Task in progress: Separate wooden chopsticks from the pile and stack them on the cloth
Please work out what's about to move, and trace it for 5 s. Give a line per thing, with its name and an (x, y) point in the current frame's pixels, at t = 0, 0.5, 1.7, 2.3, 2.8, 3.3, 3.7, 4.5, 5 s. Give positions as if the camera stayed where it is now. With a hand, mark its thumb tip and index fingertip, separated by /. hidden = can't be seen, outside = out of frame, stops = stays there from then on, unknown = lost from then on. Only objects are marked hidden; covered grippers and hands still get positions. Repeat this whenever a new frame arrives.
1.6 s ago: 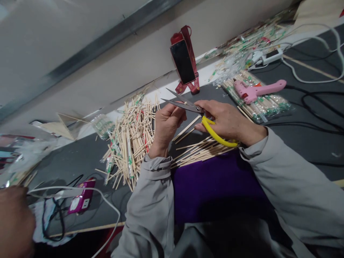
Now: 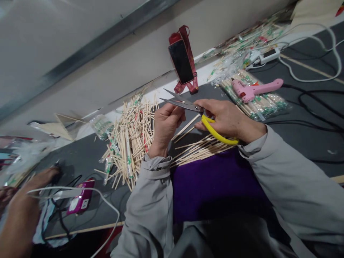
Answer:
wooden chopstick: (180, 103) (179, 105) (182, 105) (182, 107) (182, 105) (185, 107) (184, 106) (186, 108) (189, 110)
left hand: (184, 105)/(183, 115) (183, 105)/(182, 115) (185, 105)/(184, 112) (184, 105)/(182, 112) (185, 105)/(182, 109) (187, 106)/(187, 116) (186, 105)/(186, 115) (188, 107)/(189, 113) (191, 105)/(192, 109)
right hand: (198, 126)/(194, 109) (203, 120)/(195, 111) (204, 121)/(195, 112) (206, 121)/(196, 112) (204, 121)/(197, 111) (202, 125)/(197, 111) (205, 121)/(196, 112) (200, 128)/(195, 108) (205, 116)/(201, 107)

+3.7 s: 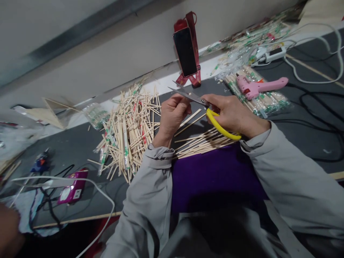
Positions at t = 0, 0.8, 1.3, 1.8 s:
yellow-handled scissors: (208, 108) (209, 108) (210, 103) (228, 88)
wooden chopstick: (188, 97) (190, 100) (194, 101) (170, 109)
left hand: (191, 96)/(189, 107) (193, 98)/(193, 105) (196, 96)/(197, 101) (156, 75)/(165, 78)
right hand: (209, 115)/(200, 105) (202, 121)/(199, 101) (208, 109)/(204, 101) (214, 99)/(220, 85)

